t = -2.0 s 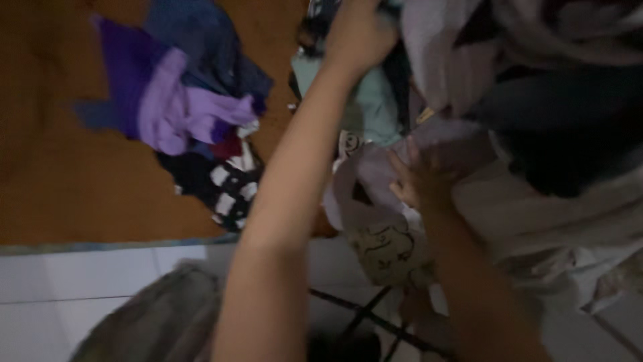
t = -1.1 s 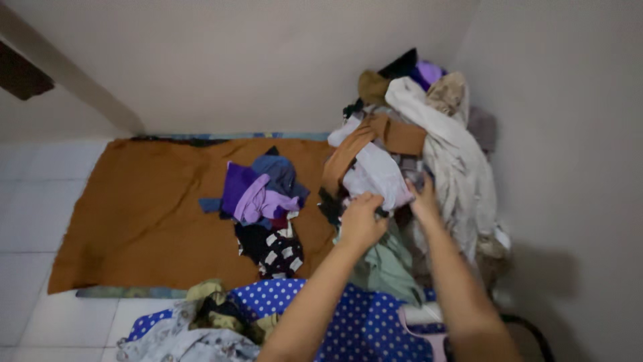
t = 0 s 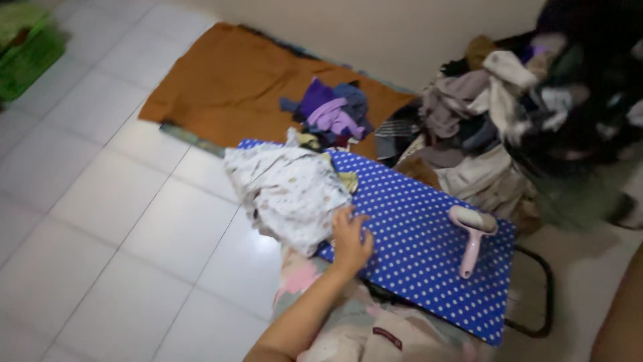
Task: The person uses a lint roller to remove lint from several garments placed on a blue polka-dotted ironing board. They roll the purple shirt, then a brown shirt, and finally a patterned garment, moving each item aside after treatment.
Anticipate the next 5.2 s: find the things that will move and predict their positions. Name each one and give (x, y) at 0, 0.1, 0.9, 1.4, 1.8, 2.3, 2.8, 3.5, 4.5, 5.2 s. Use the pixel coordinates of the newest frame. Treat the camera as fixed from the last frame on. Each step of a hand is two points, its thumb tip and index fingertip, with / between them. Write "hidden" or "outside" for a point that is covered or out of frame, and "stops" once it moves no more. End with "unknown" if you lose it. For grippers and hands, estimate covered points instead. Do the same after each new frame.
pink lint roller: (472, 231) (472, 231) (472, 231) (472, 231) (472, 231) (472, 231) (472, 231) (472, 231) (494, 217) (488, 200)
brown garment: hidden hidden hidden hidden (405, 168) (381, 187) (393, 145) (559, 76) (406, 221) (402, 225)
bundle of grey, green and black floral clothes: (583, 111) (550, 86) (338, 174) (325, 166) stops
left hand: (368, 231)/(365, 215) (347, 226)/(341, 211) (306, 167)/(299, 150) (394, 173)/(394, 158) (392, 177)/(388, 167) (392, 185)/(389, 176) (397, 172)/(390, 159) (418, 188)/(399, 159) (349, 220)/(339, 192) (350, 229)/(338, 202)
right hand: (373, 199)/(382, 181) (357, 199)/(366, 182) (305, 224)/(300, 215) (438, 177)/(435, 178) (397, 200)/(393, 198) (382, 229)/(379, 225) (382, 182)/(386, 185) (597, 121)/(584, 99) (471, 244)/(499, 237) (446, 222)/(476, 219)

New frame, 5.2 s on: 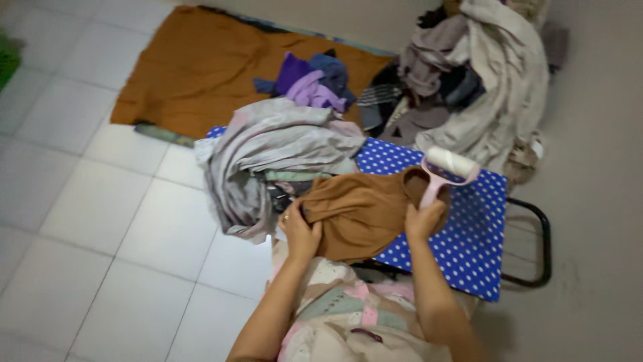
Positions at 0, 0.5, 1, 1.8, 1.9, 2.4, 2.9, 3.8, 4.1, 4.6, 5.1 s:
pink lint roller: (445, 173) (607, 234) outside (474, 219) (449, 223) (414, 228) (399, 163) (399, 172) (394, 167) (455, 240) (474, 170)
brown garment: (360, 213) (389, 219) (454, 178) (426, 206) (432, 201) stops
left hand: (319, 222)/(302, 198) (305, 223)/(305, 211) (361, 127)/(355, 124) (394, 233)/(388, 208) (397, 241)/(389, 204) (381, 234)/(375, 200) (382, 251)/(362, 192) (383, 253)/(360, 192) (380, 232)/(360, 191) (399, 226)/(392, 199) (398, 238)/(390, 198)
right hand: (413, 199)/(440, 193) (536, 234)/(553, 240) outside (469, 258)/(482, 248) (452, 255)/(467, 237) (426, 257)/(432, 235) (401, 180)/(408, 165) (401, 191)/(407, 175) (388, 186)/(396, 173) (457, 265)/(467, 249) (460, 187)/(474, 177)

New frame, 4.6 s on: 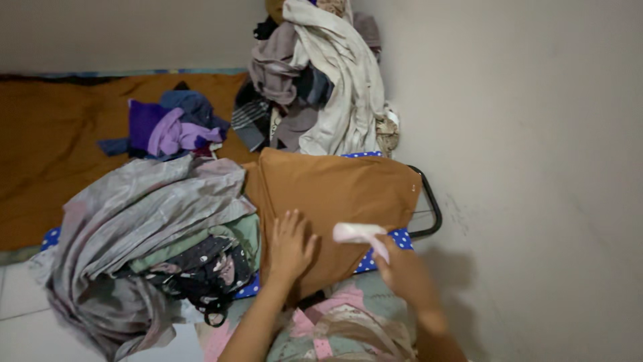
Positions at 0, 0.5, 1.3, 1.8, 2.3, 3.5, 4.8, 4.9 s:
pink lint roller: (363, 236) (359, 161) (328, 224) (326, 213) (338, 248) (404, 187) (363, 182) (354, 190)
brown garment: (332, 209) (332, 209) (332, 209) (332, 209) (332, 209) (319, 206) (336, 232) (330, 220)
left hand: (316, 240)/(300, 217) (320, 251)/(297, 216) (289, 237)/(274, 215) (288, 239)/(273, 218) (284, 238)/(271, 219) (306, 284)/(299, 256) (318, 245)/(302, 218) (321, 253)/(303, 222)
right hand: (373, 257)/(376, 238) (354, 180)/(362, 167) (331, 236)/(335, 227) (332, 225)/(331, 211) (355, 264)/(352, 242) (385, 209)/(402, 212) (361, 212)/(373, 211) (356, 221)/(367, 217)

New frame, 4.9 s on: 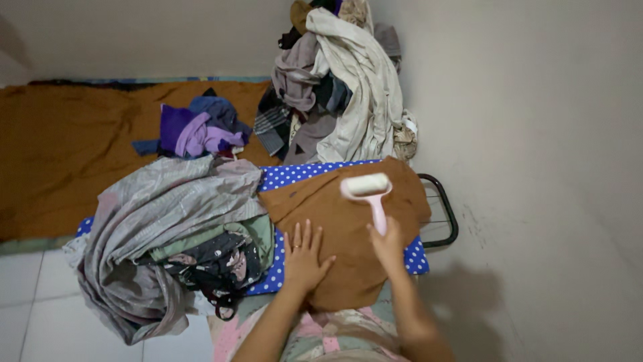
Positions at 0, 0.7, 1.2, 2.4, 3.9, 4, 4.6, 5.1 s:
pink lint roller: (369, 193) (315, 191) (357, 252) (347, 262) (376, 192) (377, 170) (372, 259) (363, 169)
left hand: (333, 254)/(316, 223) (308, 247)/(290, 221) (307, 236)/(291, 216) (315, 276)/(283, 229) (329, 244)/(312, 212) (327, 246)/(311, 214) (324, 247)/(305, 216) (322, 252)/(302, 219)
right hand: (369, 224)/(380, 221) (325, 206)/(324, 189) (372, 261)/(366, 243) (356, 276)/(355, 255) (374, 212)/(383, 200) (372, 189)/(382, 181) (377, 266)/(381, 259) (360, 183)/(368, 176)

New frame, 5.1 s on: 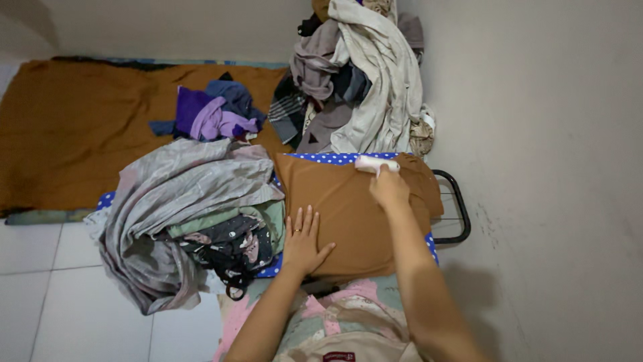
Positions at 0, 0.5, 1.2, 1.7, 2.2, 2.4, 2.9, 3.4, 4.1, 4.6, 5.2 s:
pink lint roller: (378, 166) (373, 233) (377, 252) (329, 170) (359, 263) (337, 215) (340, 227) (316, 188) (358, 276) (300, 166) (388, 256)
left hand: (333, 246)/(314, 212) (332, 245)/(314, 214) (333, 246)/(313, 214) (330, 248)/(308, 216) (331, 249)/(306, 215) (330, 249)/(304, 216) (329, 248)/(304, 217) (327, 249)/(303, 220) (320, 244)/(299, 219) (316, 240)/(296, 217) (345, 231)/(335, 203)
right hand: (374, 179)/(382, 173) (379, 248)/(382, 234) (389, 257)/(388, 240) (331, 192)/(336, 174) (369, 274)/(366, 258) (346, 235)/(348, 216) (354, 251)/(353, 231) (325, 210)/(324, 191) (373, 297)/(365, 271) (305, 193)/(306, 169) (398, 286)/(399, 258)

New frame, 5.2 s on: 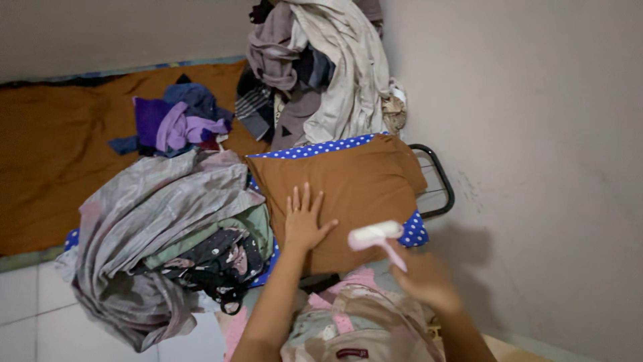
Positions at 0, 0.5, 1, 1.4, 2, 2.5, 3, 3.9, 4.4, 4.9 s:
pink lint roller: (378, 238) (380, 240) (360, 200) (358, 164) (356, 189) (358, 226) (331, 175) (323, 189) (377, 202) (394, 178)
brown garment: (340, 201) (347, 220) (349, 218) (349, 218) (349, 218) (349, 218) (349, 218) (349, 218) (349, 218) (340, 220)
left hand: (333, 221)/(318, 194) (329, 264)/(301, 231) (338, 240)/(309, 202) (339, 244)/(311, 198) (331, 237)/(306, 204) (318, 226)/(302, 206) (315, 224)/(300, 206) (313, 223)/(297, 205) (314, 217)/(294, 195) (308, 185)/(304, 183)
right hand: (391, 267)/(389, 239) (390, 263)/(393, 239) (366, 224)/(368, 201) (362, 186)/(366, 168) (363, 208)/(365, 189) (367, 239)/(365, 222) (332, 206)/(338, 179) (329, 219)/(329, 192) (391, 235)/(396, 226) (376, 197)/(388, 183)

